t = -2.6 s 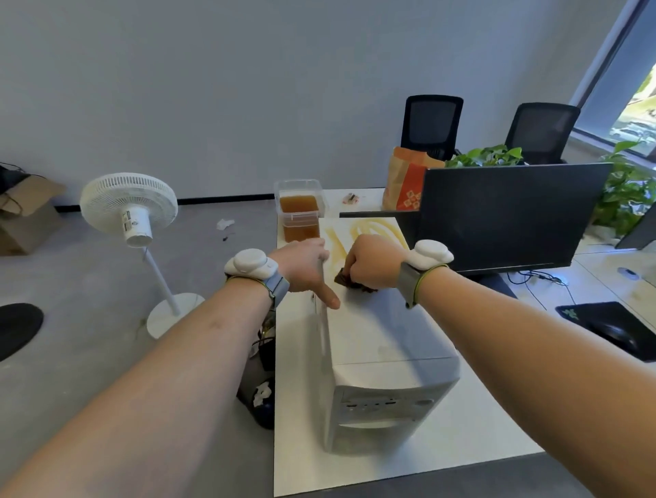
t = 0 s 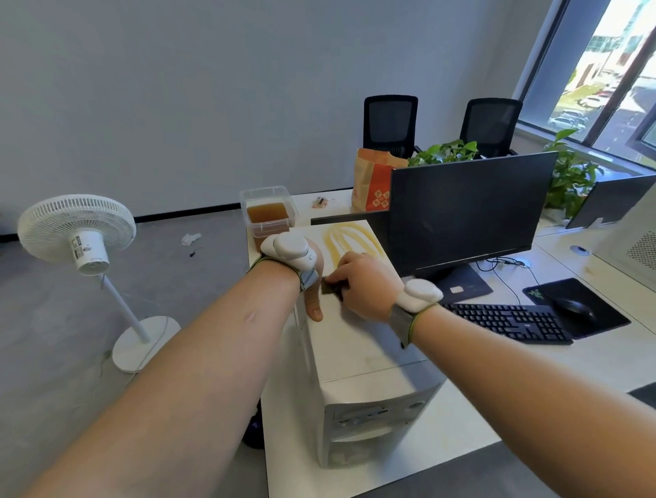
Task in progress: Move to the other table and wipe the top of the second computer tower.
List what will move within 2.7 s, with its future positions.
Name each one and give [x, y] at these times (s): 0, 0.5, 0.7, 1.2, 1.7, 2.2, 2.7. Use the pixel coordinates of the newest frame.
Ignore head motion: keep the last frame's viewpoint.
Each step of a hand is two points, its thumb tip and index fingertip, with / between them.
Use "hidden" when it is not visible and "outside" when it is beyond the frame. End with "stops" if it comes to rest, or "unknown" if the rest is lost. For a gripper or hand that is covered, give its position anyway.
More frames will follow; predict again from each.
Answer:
dark brown cleaning cloth: [334, 287] [352, 277] [334, 282] [341, 292] [350, 264] [366, 315] [345, 290]
right hand: [343, 286]/[325, 283] [369, 263]/[349, 265] [349, 281]/[328, 276] [354, 282]/[336, 285] [362, 270]/[353, 267] [371, 299]/[354, 308] [357, 278]/[338, 285]

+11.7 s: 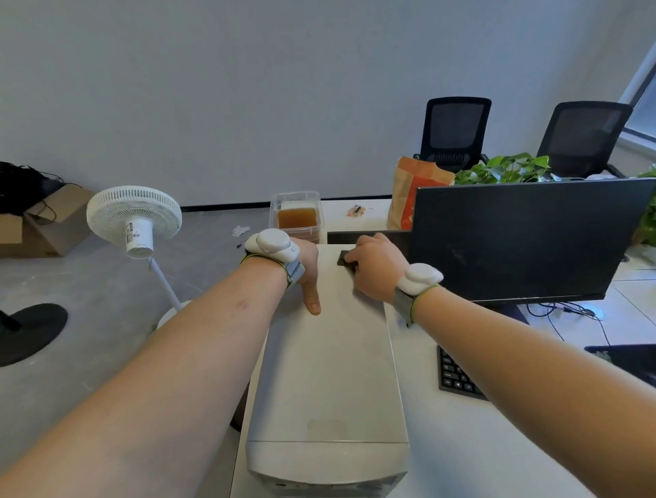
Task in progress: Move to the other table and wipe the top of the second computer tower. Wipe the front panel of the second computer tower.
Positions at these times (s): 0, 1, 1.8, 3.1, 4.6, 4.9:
dark brown cleaning cloth: [347, 260] [310, 330] [296, 343] outside outside outside
left hand: [311, 306]/[303, 275] [270, 340]/[269, 273] [269, 359]/[267, 278] [353, 394]/[352, 353] stops
right hand: [357, 265]/[346, 266] [326, 335]/[292, 321] [316, 348]/[283, 327] outside [352, 495]/[358, 485] [342, 497]/[349, 484]

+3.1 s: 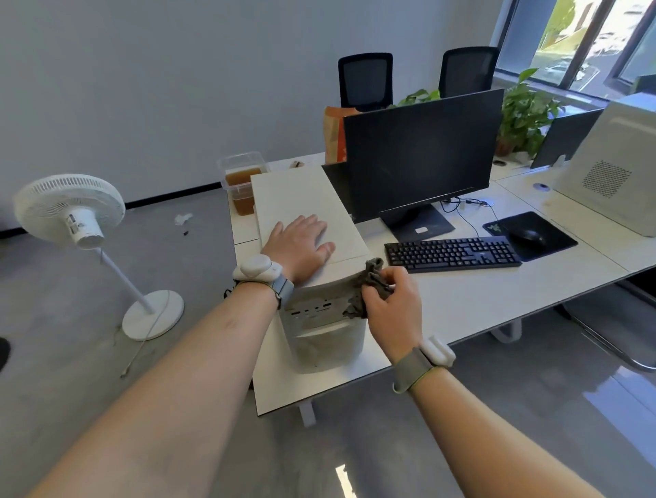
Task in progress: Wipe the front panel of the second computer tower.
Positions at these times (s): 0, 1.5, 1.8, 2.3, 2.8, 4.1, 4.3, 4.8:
dark brown cleaning cloth: [369, 287] [338, 303] [335, 305] [309, 320] [309, 308] [296, 309] [299, 312] [313, 313]
right hand: [370, 288]/[376, 281] [343, 289]/[345, 283] [337, 293]/[340, 287] [315, 302]/[316, 294] [316, 301]/[325, 292] [309, 299]/[315, 288] [307, 304]/[312, 293] [325, 300]/[330, 291]

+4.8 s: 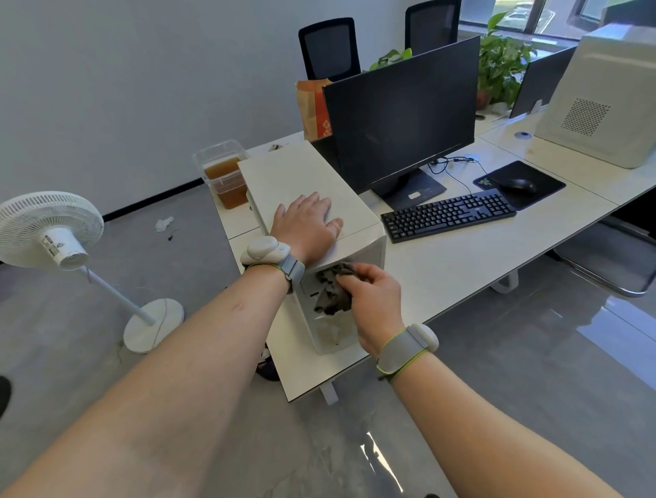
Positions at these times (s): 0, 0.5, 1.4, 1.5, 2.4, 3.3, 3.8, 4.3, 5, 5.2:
dark brown cleaning cloth: [333, 291] [355, 277] [377, 269] [377, 286] [366, 286] [333, 299] [318, 309] [367, 295] [353, 294] [321, 315]
right hand: [344, 275]/[347, 266] [358, 266]/[362, 259] [386, 260]/[386, 254] [384, 277]/[383, 270] [361, 291]/[366, 284] [331, 314]/[335, 298] [320, 322]/[320, 310] [369, 311]/[366, 294] [348, 302]/[352, 294] [322, 323]/[327, 309]

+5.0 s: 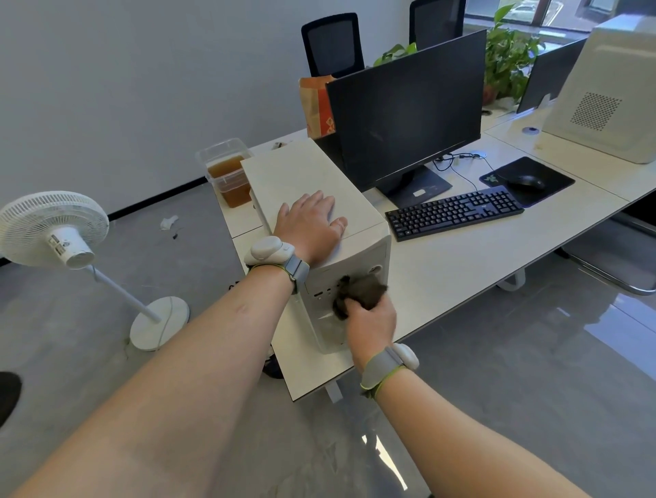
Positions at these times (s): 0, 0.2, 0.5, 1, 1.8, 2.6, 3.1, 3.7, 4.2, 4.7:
dark brown cleaning cloth: [358, 294] [325, 315] [320, 306] [393, 255] [371, 262] [397, 304] [363, 305] [362, 308] [333, 317] [324, 350]
right hand: [352, 302]/[357, 294] [326, 323]/[331, 309] [314, 312]/[321, 300] [376, 259]/[382, 257] [360, 264]/[367, 260] [392, 311]/[393, 301] [366, 317]/[363, 306] [359, 316]/[362, 311] [330, 332]/[332, 323] [332, 342]/[335, 336]

